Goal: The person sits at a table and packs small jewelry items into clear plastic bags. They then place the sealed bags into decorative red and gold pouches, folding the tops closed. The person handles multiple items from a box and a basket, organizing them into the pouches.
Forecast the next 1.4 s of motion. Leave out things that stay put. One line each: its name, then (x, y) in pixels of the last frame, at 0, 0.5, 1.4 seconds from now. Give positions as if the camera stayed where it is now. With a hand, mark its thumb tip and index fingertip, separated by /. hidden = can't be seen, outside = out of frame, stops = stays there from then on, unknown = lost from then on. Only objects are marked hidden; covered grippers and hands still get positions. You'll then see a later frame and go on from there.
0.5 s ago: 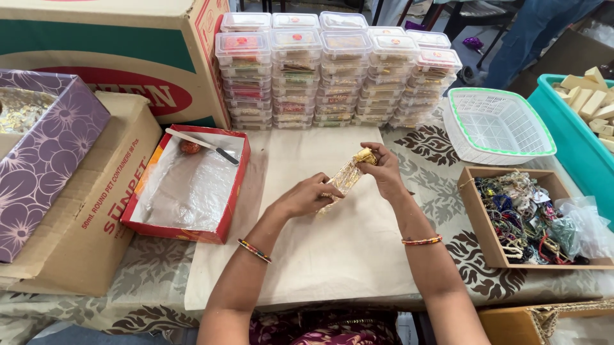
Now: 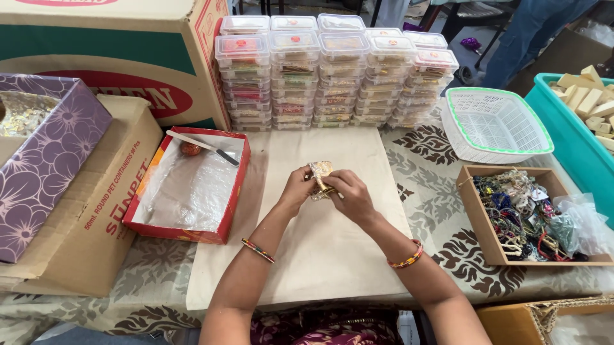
small gold patterned pouch: (321, 178) (318, 177) (331, 193)
left hand: (322, 177)/(325, 170) (309, 170)/(318, 168) (328, 192)/(334, 184)
right hand: (330, 189)/(325, 178) (326, 192)/(318, 185) (338, 172)/(335, 175)

